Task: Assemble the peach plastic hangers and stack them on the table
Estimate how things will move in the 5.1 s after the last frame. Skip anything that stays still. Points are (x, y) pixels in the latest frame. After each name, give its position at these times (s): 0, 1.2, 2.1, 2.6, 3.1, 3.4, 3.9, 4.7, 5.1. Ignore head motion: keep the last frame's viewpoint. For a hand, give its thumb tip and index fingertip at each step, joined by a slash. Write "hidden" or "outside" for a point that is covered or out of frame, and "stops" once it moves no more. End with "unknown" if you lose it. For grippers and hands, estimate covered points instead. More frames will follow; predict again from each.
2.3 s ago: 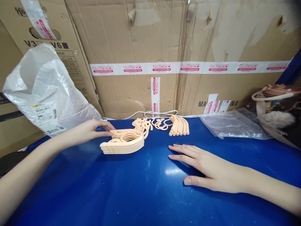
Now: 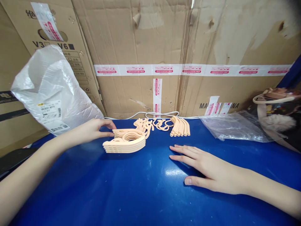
peach curved hanger arm: hidden hidden hidden hidden (207, 140) (181, 177) (175, 176) (173, 180) (173, 180)
peach curved hanger arm: hidden hidden hidden hidden (209, 145) (181, 183) (181, 184) (179, 188) (179, 188)
peach hanger hook: hidden hidden hidden hidden hidden hidden hidden (163, 114) (181, 150)
left hand: (116, 134)/(116, 132) (109, 149)/(105, 152) (150, 153)/(150, 151) (174, 174)/(177, 159) (175, 174)/(176, 159) (186, 190)/(174, 171) (173, 183)/(169, 177) (162, 143)/(158, 138) (141, 120)/(136, 120)
right hand: (187, 186)/(170, 157) (188, 186)/(171, 159) (185, 148)/(178, 140) (187, 124)/(189, 122) (204, 138)/(203, 135) (191, 177)/(191, 172) (161, 130)/(165, 126) (163, 121)/(167, 123) (185, 162)/(191, 165)

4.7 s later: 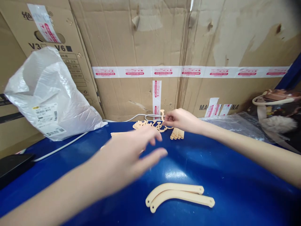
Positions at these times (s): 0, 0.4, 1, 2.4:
peach hanger hook: (163, 117) (183, 155) (188, 157) (195, 164)
left hand: (163, 149)/(158, 144) (140, 122)/(135, 123) (141, 122)/(139, 121) (159, 164)/(162, 166)
right hand: (163, 125)/(167, 126) (187, 168)/(193, 171) (190, 167)/(197, 170) (195, 153)/(184, 151)

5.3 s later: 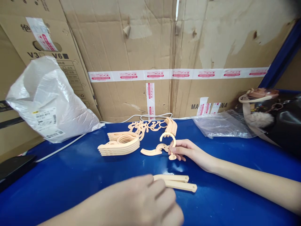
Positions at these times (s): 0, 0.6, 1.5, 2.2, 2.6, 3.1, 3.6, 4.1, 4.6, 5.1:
peach curved hanger arm: (167, 178) (165, 175) (150, 164) (153, 162) (155, 164) (156, 166) (158, 165) (159, 164) (159, 164) (156, 163)
right hand: (169, 149)/(170, 156) (167, 151)/(167, 156) (167, 152)/(166, 142) (168, 147)/(167, 140) (169, 148)/(167, 140) (167, 152)/(167, 138) (167, 149)/(169, 136) (168, 146)/(169, 134) (168, 146)/(167, 134) (167, 149)/(169, 135)

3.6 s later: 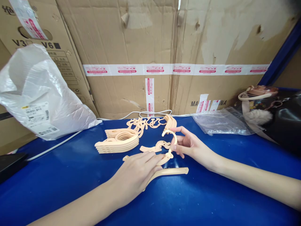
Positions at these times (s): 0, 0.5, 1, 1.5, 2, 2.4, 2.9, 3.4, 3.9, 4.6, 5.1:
peach curved hanger arm: (159, 163) (160, 162) (159, 162) (157, 161) (145, 171) (139, 176) (135, 179) (136, 183) (138, 181) (133, 166) (168, 178)
peach curved hanger arm: (165, 172) (165, 172) (165, 172) (165, 172) (166, 173) (168, 159) (171, 157) (169, 161) (168, 164) (173, 145) (174, 135)
peach hanger hook: (173, 139) (173, 137) (173, 138) (174, 138) (157, 136) (155, 136) (156, 138) (156, 139) (157, 139) (163, 145) (171, 140)
left hand: (161, 167)/(167, 159) (162, 166)/(169, 156) (162, 167)/(167, 156) (161, 163)/(165, 158) (163, 154)/(159, 159) (163, 151)/(160, 154) (159, 151)/(160, 154) (161, 154)/(158, 159) (164, 157)/(158, 162) (159, 167)/(158, 168) (164, 181)/(169, 175)
right hand: (169, 147)/(170, 133) (171, 143)/(171, 131) (170, 143)/(169, 131) (170, 146)/(171, 132) (164, 180)/(163, 168) (173, 159)/(163, 162) (170, 160)/(165, 158) (171, 165)/(164, 160) (171, 168)/(163, 163) (171, 160)/(172, 152) (180, 148)/(174, 150)

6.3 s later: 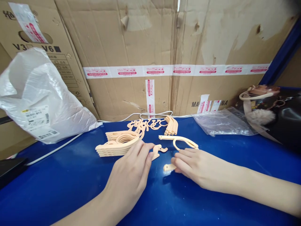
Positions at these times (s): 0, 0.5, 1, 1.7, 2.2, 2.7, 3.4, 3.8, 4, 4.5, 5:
peach curved hanger arm: (173, 167) (179, 167) (176, 169) (176, 169) (174, 160) (176, 169) (180, 175) (180, 174) (181, 180) (179, 170) (175, 176)
peach curved hanger arm: (179, 138) (180, 141) (182, 138) (179, 143) (171, 138) (168, 147) (171, 140) (172, 140) (172, 141) (175, 136) (177, 133)
peach hanger hook: (177, 144) (178, 148) (179, 147) (177, 149) (171, 145) (171, 155) (170, 147) (172, 147) (172, 148) (174, 143) (174, 137)
peach notched hanger end piece: (155, 154) (157, 160) (161, 170) (163, 172) (155, 166) hidden hidden hidden hidden hidden (153, 179)
peach notched hanger end piece: (158, 148) (158, 148) (158, 148) (158, 148) (158, 148) (158, 148) (158, 148) (158, 148) (158, 148) (160, 148) (163, 158)
left hand: (150, 156)/(156, 152) (159, 162)/(154, 175) (163, 174)/(159, 180) (162, 172)/(156, 177) (161, 168)/(156, 171) (166, 181)/(161, 179) (163, 188)/(165, 180) (161, 186)/(164, 177) (156, 197)/(159, 196) (146, 169)/(162, 173) (156, 179)/(162, 179)
right hand: (175, 169)/(178, 170) (176, 171)/(172, 167) (177, 174)/(167, 165) (175, 174)/(165, 169) (184, 147)/(176, 141) (178, 144)/(177, 143) (183, 146)/(177, 152) (184, 147)/(177, 151) (184, 147)/(175, 151) (184, 142)/(175, 145) (181, 141)/(175, 141)

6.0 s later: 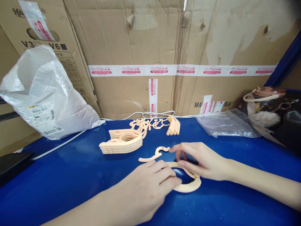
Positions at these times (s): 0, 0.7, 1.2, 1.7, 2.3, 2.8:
peach curved hanger arm: (184, 188) (160, 201) (159, 151) (156, 149) (143, 155) (142, 155)
peach curved hanger arm: (178, 164) (179, 187) (162, 167) (160, 173) (166, 169) (166, 164)
peach hanger hook: (188, 172) (173, 190) (161, 163) (157, 162) hidden hidden
peach notched hanger end piece: hidden (163, 168) (164, 153) (162, 151) (164, 149) hidden
peach notched hanger end piece: (155, 156) (181, 141) (181, 158) (181, 152) (180, 157) (182, 160)
left hand: (166, 188)/(180, 184) (161, 174)/(160, 171) (156, 153)/(156, 159) (150, 154)/(156, 154) (169, 174)/(169, 170) (168, 167)/(171, 161)
right hand: (178, 160)/(171, 154) (187, 125)/(185, 128) (180, 162)/(178, 162) (183, 152)/(181, 158) (181, 158)/(184, 165) (178, 164)/(179, 170)

